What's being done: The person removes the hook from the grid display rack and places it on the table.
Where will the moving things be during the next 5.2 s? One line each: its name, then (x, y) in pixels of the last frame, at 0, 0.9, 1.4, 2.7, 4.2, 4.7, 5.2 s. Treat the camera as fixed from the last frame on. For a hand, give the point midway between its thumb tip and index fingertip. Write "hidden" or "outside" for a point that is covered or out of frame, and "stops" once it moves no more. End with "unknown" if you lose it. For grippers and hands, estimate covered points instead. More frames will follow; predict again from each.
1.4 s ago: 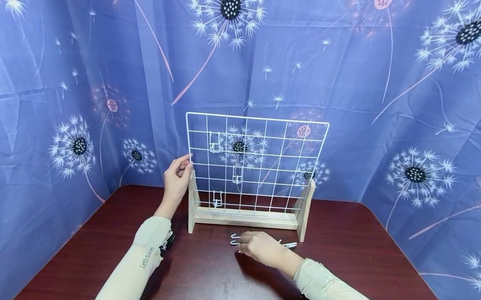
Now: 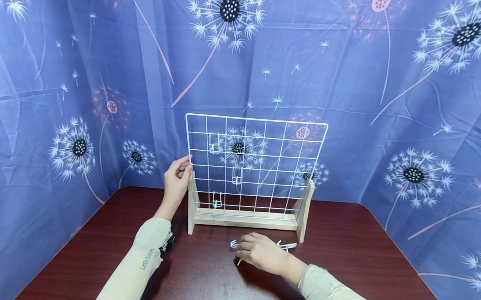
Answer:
right hand: (240, 256) (237, 217) (241, 193) (238, 179) (237, 177) (239, 179) (246, 185)

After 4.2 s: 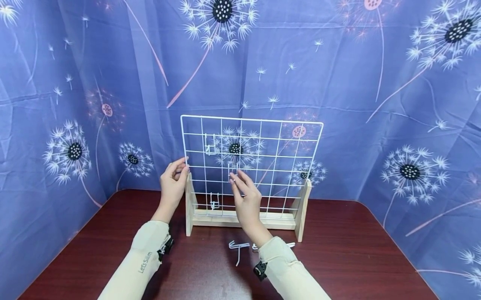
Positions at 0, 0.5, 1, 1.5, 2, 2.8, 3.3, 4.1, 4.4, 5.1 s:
white metal hook: (234, 175) (235, 174) (238, 177) (246, 183) (252, 190) (262, 206) (270, 213) (275, 232) (274, 238) (276, 252)
right hand: (233, 177) (235, 180) (242, 185) (249, 192) (256, 199) (270, 214) (277, 223) (283, 243) (284, 249) (284, 261)

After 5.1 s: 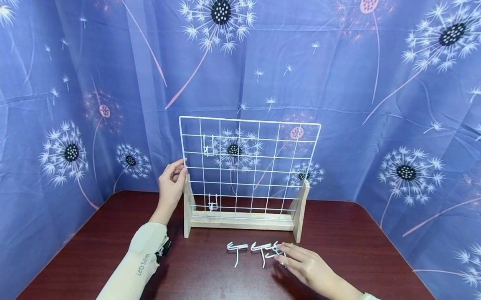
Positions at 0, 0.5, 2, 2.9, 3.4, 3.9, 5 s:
white metal hook: (275, 253) (271, 259) (270, 263) (275, 263) stops
right hand: (282, 261) (280, 269) (281, 281) (277, 274) (276, 254) (268, 231) (230, 201)

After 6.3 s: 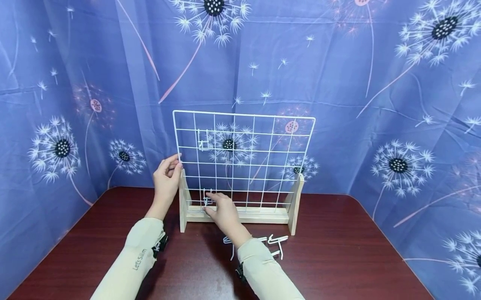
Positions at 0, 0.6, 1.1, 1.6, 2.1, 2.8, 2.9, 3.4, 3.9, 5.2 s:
white metal hook: (207, 199) (207, 198) (207, 197) (208, 196) (208, 192) (208, 190) (208, 190) (214, 192) (219, 193) (238, 229)
right hand: (207, 200) (206, 201) (207, 200) (208, 197) (209, 194) (211, 193) (211, 193) (216, 194) (222, 197) (245, 235)

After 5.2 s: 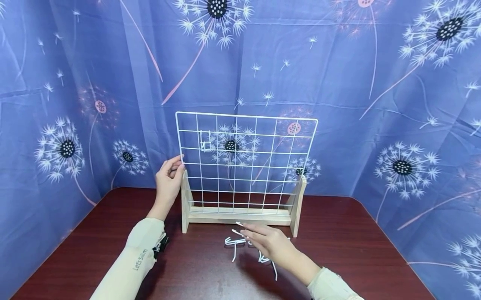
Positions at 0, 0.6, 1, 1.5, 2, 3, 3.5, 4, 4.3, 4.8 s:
white metal hook: (240, 230) (243, 249) (241, 253) (242, 258) (242, 261) (245, 263) stops
right hand: (246, 236) (249, 257) (248, 262) (249, 267) (249, 272) (246, 268) (235, 237) (228, 196) (224, 177) (214, 155)

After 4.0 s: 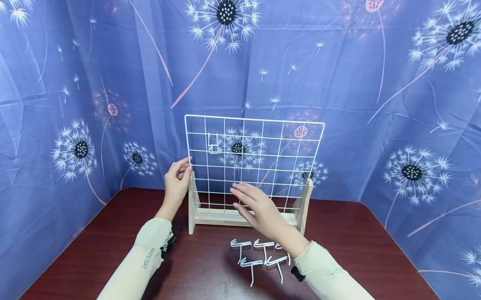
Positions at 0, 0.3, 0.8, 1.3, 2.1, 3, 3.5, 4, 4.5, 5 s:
white metal hook: (213, 145) (213, 145) (213, 145) (213, 145) (212, 143) (214, 138) (221, 147) (235, 157) (253, 173) (260, 190)
right hand: (235, 197) (231, 179) (222, 157) (213, 149) (211, 148) (214, 143) (222, 152) (238, 163) (257, 180) (265, 197)

